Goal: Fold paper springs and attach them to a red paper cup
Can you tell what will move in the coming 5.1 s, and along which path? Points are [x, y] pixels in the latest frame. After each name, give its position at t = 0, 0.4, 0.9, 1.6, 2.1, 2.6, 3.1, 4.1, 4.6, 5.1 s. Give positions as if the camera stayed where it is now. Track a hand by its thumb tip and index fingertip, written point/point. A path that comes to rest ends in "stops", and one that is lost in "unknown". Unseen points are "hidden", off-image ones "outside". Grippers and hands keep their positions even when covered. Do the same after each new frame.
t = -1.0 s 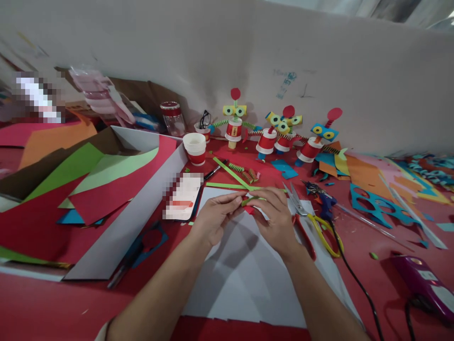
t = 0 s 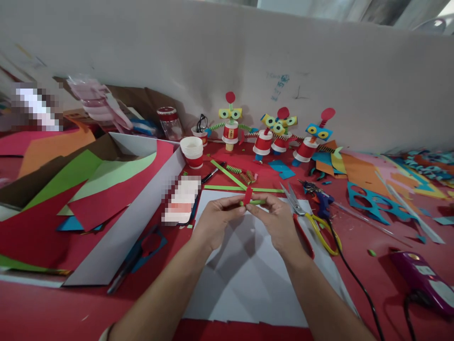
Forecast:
red and green folded paper spring: [248, 201] [245, 200] [242, 201] [243, 210] [244, 211] [246, 206] [242, 207] [240, 208] [237, 204] [240, 200]
left hand: [250, 208]/[248, 197] [246, 204]/[244, 194] [242, 203]/[235, 197] [235, 208]/[237, 201] [237, 211]/[245, 198] [252, 210]/[250, 202] [249, 207]/[245, 203] [245, 204]/[242, 202] [240, 198]/[236, 198] [242, 200]/[237, 195]
right hand: [247, 205]/[249, 198] [246, 204]/[244, 199] [245, 206]/[243, 202] [246, 213]/[242, 204] [246, 214]/[242, 208] [247, 208]/[248, 204] [246, 206]/[244, 204] [250, 203]/[248, 201] [251, 207]/[243, 203] [242, 206]/[244, 200]

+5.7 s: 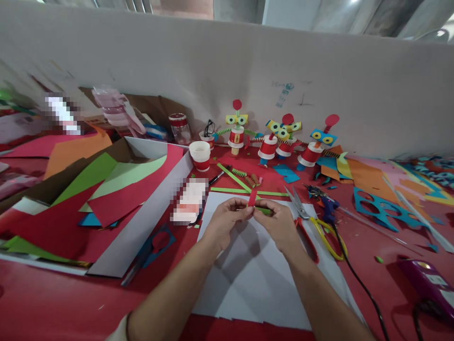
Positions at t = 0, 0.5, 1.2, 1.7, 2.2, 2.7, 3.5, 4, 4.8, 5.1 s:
left hand: [257, 208]/[250, 205] [252, 205]/[243, 202] [250, 206]/[244, 203] [253, 205]/[247, 203] [249, 201]/[246, 201] [250, 204]/[248, 203] [249, 213]/[254, 206] [249, 202]/[249, 203] [254, 205]/[250, 202] [253, 207]/[249, 203]

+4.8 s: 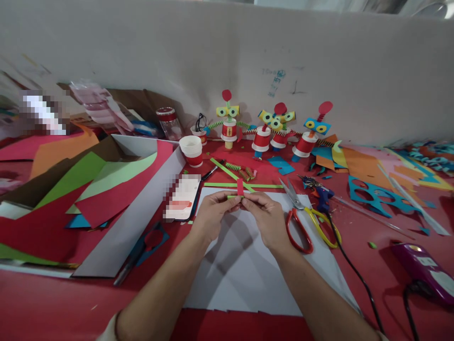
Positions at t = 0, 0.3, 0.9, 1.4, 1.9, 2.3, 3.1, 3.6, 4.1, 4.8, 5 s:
left hand: [245, 198]/[242, 195] [244, 200]/[241, 196] [242, 199]/[237, 191] [245, 202]/[240, 197] [251, 210]/[248, 202] [245, 200]/[244, 196] [245, 203]/[241, 197] [242, 199]/[239, 194] [241, 197]/[239, 194] [247, 203]/[244, 190] [245, 198]/[245, 191]
right hand: [243, 200]/[241, 195] [244, 200]/[244, 197] [242, 199]/[239, 192] [246, 200]/[242, 196] [250, 205]/[247, 194] [249, 196]/[249, 193] [245, 202]/[239, 198] [241, 201]/[239, 194] [243, 200]/[241, 196] [250, 194]/[250, 199] [249, 194]/[248, 198]

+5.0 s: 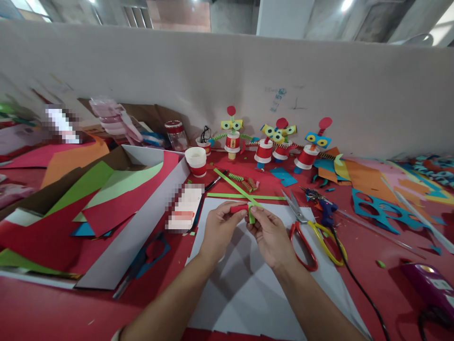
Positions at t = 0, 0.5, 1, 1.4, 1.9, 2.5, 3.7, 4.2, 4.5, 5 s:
left hand: [248, 211]/[248, 203] [242, 205]/[244, 208] [245, 210]/[246, 209] [242, 210]/[244, 211] [240, 207]/[240, 199] [246, 213]/[245, 206] [249, 214]/[249, 202] [249, 220]/[248, 210] [247, 211]/[243, 208] [242, 207]/[236, 207]
right hand: [251, 206]/[251, 211] [247, 209]/[247, 213] [245, 210]/[245, 214] [243, 212]/[244, 214] [250, 209]/[251, 211] [244, 214]/[245, 212] [247, 212]/[246, 211] [245, 219]/[250, 207] [244, 217]/[245, 207] [242, 216]/[242, 208]

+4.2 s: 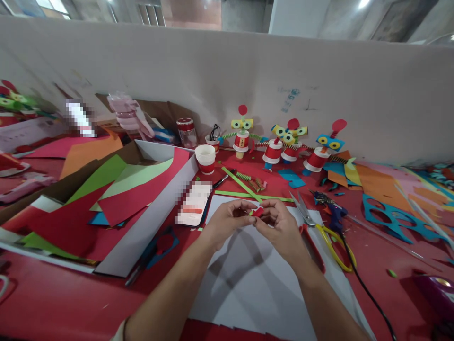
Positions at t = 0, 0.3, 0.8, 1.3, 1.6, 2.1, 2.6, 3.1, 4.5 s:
left hand: [259, 220]/[257, 209] [256, 211]/[252, 208] [251, 207]/[245, 206] [260, 213]/[252, 207] [257, 213]/[253, 206] [256, 210]/[251, 206] [257, 212]/[252, 208] [253, 214]/[251, 211] [255, 210]/[254, 203]
right hand: [254, 218]/[259, 207] [253, 216]/[254, 206] [252, 215]/[251, 207] [260, 211]/[256, 208] [258, 210]/[256, 206] [257, 211]/[254, 204] [258, 214]/[258, 208] [256, 217]/[256, 214] [255, 213]/[252, 207]

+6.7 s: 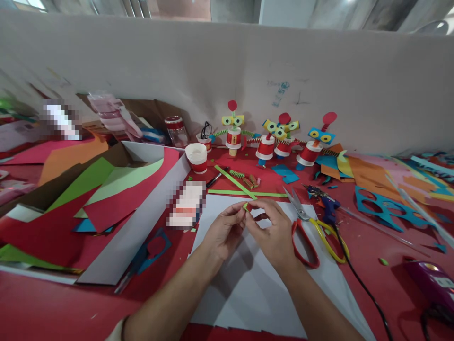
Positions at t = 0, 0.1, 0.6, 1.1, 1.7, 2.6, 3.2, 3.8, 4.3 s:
left hand: [250, 213]/[245, 204] [250, 213]/[247, 205] [253, 215]/[252, 207] [243, 202]/[241, 202] [248, 206]/[247, 203] [247, 208]/[246, 204] [244, 205]/[243, 200] [246, 205]/[245, 202] [247, 208]/[245, 203]

